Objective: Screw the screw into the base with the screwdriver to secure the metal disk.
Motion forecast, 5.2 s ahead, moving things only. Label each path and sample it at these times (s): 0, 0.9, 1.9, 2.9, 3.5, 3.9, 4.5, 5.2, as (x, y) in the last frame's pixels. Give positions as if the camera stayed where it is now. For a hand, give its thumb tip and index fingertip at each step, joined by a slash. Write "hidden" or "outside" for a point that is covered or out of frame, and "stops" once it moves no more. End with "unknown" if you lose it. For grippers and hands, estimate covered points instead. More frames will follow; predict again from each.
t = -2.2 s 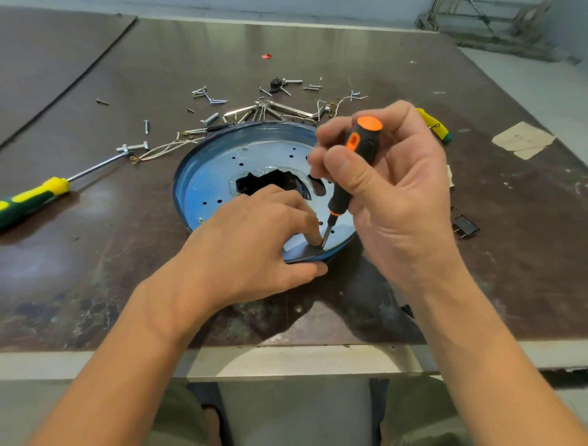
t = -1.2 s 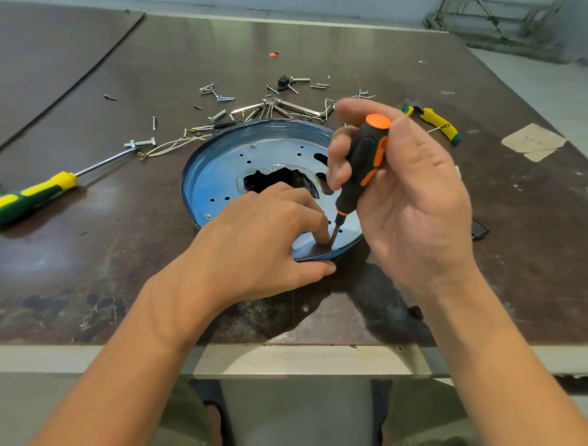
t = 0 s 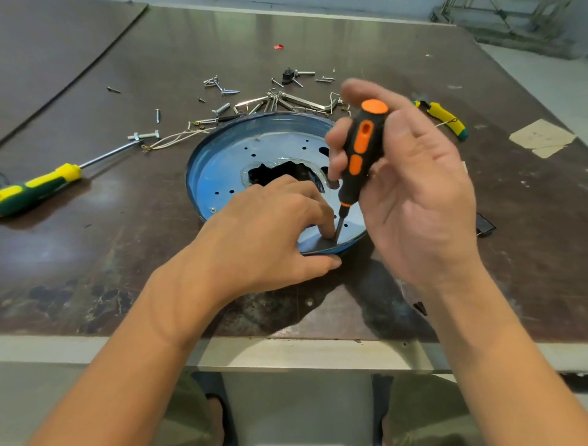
black and orange screwdriver: (358, 161) (362, 163) (369, 179) (367, 164) (369, 162) (372, 169) (378, 172) (370, 170)
right hand: (384, 118)/(348, 103) (388, 108)/(345, 113) (378, 102)/(374, 116) (396, 110)/(350, 103) (393, 116)/(352, 117) (394, 105)/(371, 115) (363, 121)/(391, 122) (408, 103)/(361, 106)

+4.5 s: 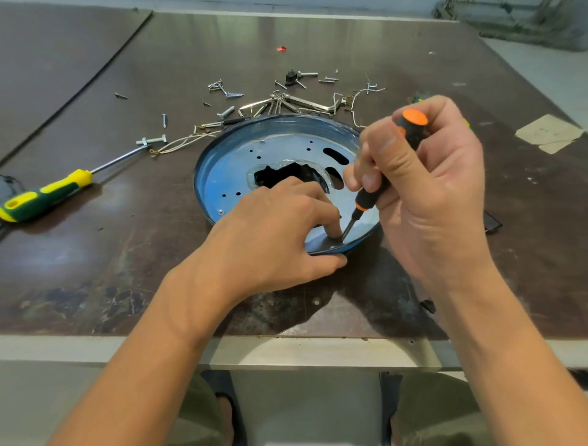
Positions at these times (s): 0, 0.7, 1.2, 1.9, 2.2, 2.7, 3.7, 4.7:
black and orange screwdriver: (382, 173) (374, 171) (370, 176) (374, 173) (375, 167) (410, 156) (357, 192) (379, 240)
round blue and black base with metal disk: (290, 184) (289, 185) (292, 183) (292, 183) (292, 183) (293, 184) (277, 110) (289, 218)
left hand: (352, 256)/(343, 236) (353, 256)/(341, 237) (354, 255)/(342, 234) (354, 255)/(342, 234) (354, 255)/(341, 234) (351, 262)/(350, 227) (228, 93)/(253, 112) (216, 173)/(238, 122)
right hand: (367, 124)/(395, 125) (411, 106)/(365, 110) (371, 121)/(368, 126) (378, 138)/(373, 126) (406, 116)/(365, 103) (440, 103)/(428, 99) (302, 216)/(309, 175) (356, 255)/(344, 241)

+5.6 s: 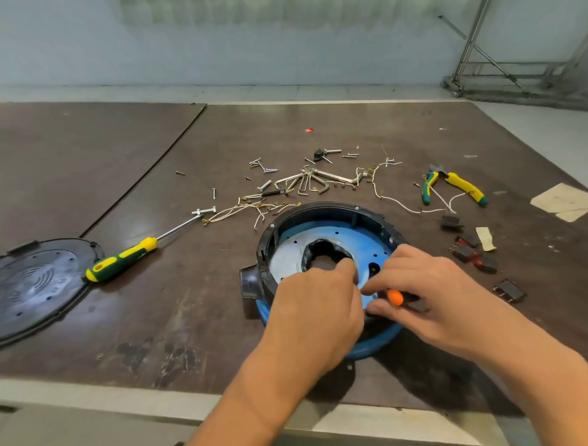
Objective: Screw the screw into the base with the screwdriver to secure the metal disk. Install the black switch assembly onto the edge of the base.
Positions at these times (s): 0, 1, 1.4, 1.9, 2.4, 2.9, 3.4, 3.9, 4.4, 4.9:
black and orange screwdriver: (404, 298) (449, 279) (419, 295) (405, 271) (406, 275) (420, 262) (424, 258) stops
round blue and black base with metal disk: (329, 276) (323, 302) (318, 281) (305, 281) (301, 279) (296, 277) (296, 263) (301, 254) stops
black three-pin power socket: (320, 154) (320, 154) (320, 154) (320, 154) (320, 154) (320, 154) (320, 154) (317, 155) (321, 168) (327, 167)
left hand: (347, 287)/(347, 289) (379, 368)/(339, 342) (381, 322)/(347, 308) (332, 315)/(316, 307) (337, 317)/(315, 295) (307, 251)/(305, 267) (278, 265)/(301, 252) (297, 270)/(303, 267) (300, 264)/(299, 260) (300, 264)/(298, 258)
right hand: (364, 311)/(360, 300) (415, 289)/(390, 255) (401, 300)/(373, 301) (380, 267)/(361, 255) (379, 277)/(374, 253) (400, 270)/(393, 240) (339, 179)/(330, 177) (326, 158)/(315, 148) (329, 155)/(321, 153) (332, 168)/(320, 164)

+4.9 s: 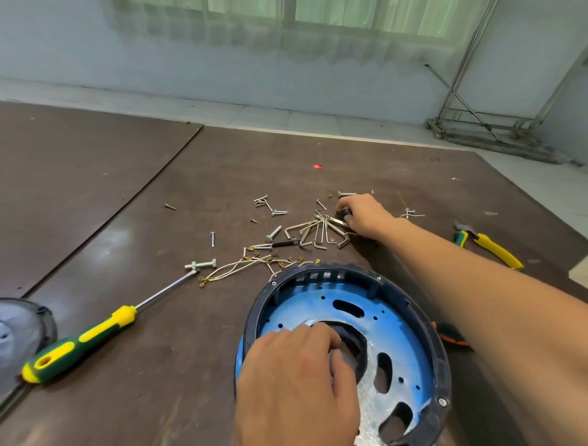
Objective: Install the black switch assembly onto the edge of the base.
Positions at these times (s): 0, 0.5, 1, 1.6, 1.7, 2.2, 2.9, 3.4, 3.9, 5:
round blue and black base with metal disk: (345, 359) (338, 370) (354, 388) stops
black three-pin power socket: (345, 214) (384, 220) (423, 363) (415, 387) (412, 386) (404, 394) (380, 428) stops
left hand: (350, 379)/(350, 371) (346, 345)/(348, 323) (426, 384)/(435, 342) (405, 406)/(401, 383) (407, 409)/(399, 393) (412, 424)/(388, 402) (373, 443)/(371, 440) outside outside/(370, 445) outside
right hand: (351, 216)/(337, 209) (396, 225)/(383, 202) (439, 358)/(394, 331) (439, 407)/(424, 361) (437, 406)/(424, 361) (434, 407)/(421, 356) (407, 435)/(399, 423) (406, 439)/(402, 426) (410, 445)/(404, 429) (402, 439)/(403, 429)

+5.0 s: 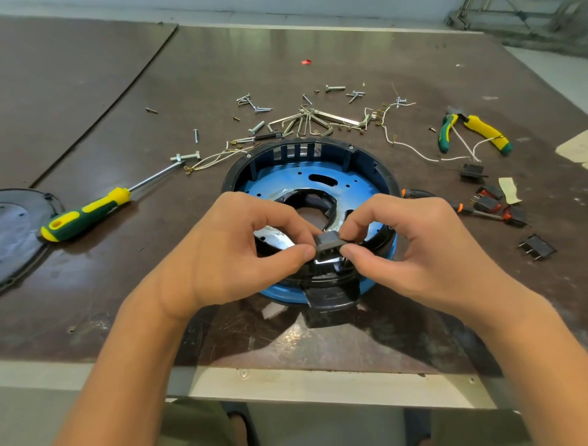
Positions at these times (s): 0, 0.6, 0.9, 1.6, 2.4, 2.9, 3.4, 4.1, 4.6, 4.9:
black and orange screwdriver: (436, 200) (436, 200) (436, 200) (436, 200) (436, 200) (433, 203) (440, 173) (349, 243) (336, 249) (376, 217)
black three-pin power socket: (329, 243) (330, 247) (330, 247) (329, 249) (332, 252) (343, 257) (342, 253) (319, 251) (319, 256) (199, 225)
left hand: (311, 247)/(317, 252) (307, 253)/(313, 256) (307, 253)/(313, 256) (316, 271)/(311, 255) (323, 252)/(320, 253) (343, 218)/(343, 225) (337, 214)/(338, 230) (300, 207)/(301, 221) (302, 205)/(303, 215) (309, 204)/(317, 211)
right hand: (346, 249)/(346, 240) (357, 245)/(343, 236) (357, 245)/(345, 235) (355, 247)/(343, 242) (350, 266)/(346, 256) (413, 203)/(406, 176) (425, 176)/(406, 161) (322, 259)/(338, 235) (325, 263)/(338, 240) (360, 216)/(362, 210)

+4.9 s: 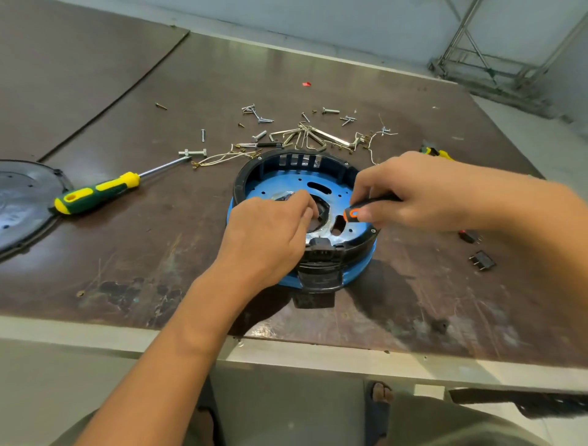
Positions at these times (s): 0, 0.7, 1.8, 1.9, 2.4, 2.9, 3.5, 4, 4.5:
black and orange screwdriver: (369, 209) (413, 200) (447, 212) stops
round blue and black base with metal disk: (303, 221) (311, 216) (284, 215) (275, 219) (285, 217) (283, 228) (278, 229) (279, 234) (281, 234)
black rocker switch with metal pins: hidden hidden (451, 230) (449, 229) (446, 226) (427, 202) (393, 210) (376, 236) (368, 239)
left hand: (310, 203)/(314, 210) (361, 263)/(344, 238) (361, 256)/(356, 196) (369, 239)/(356, 204) (358, 236)/(341, 203) (341, 266)/(354, 226) (362, 244)/(352, 209) (364, 253)/(357, 214) (367, 251)/(357, 212)
right hand: (351, 216)/(352, 212) (403, 209)/(398, 194) (449, 239)/(436, 214) (448, 238)/(439, 215) (442, 228)/(433, 216) (435, 194)/(427, 179) (396, 214)/(386, 190) (378, 237)/(369, 221) (370, 242)/(364, 228)

